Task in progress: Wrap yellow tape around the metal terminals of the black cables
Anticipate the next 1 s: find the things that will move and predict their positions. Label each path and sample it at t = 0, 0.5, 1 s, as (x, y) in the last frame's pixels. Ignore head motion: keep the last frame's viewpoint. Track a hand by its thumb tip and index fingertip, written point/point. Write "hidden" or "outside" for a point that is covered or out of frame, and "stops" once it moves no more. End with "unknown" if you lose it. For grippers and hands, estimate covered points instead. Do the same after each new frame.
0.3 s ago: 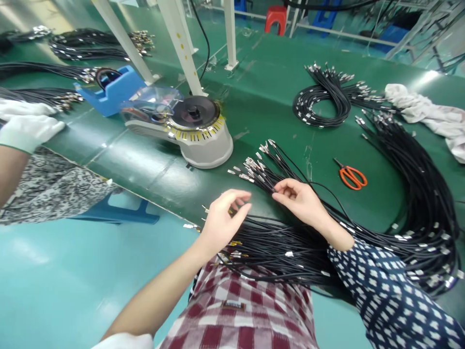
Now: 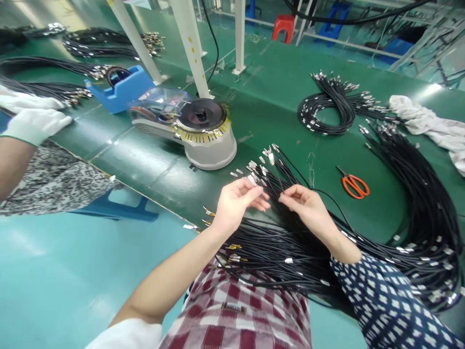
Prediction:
black cable with metal terminal: (272, 194) (252, 200) (242, 200)
left hand: (267, 186)/(259, 192) (256, 207)/(258, 213) (247, 205)/(253, 212)
right hand: (280, 196)/(284, 198) (253, 202)/(254, 204) (243, 198)/(246, 203)

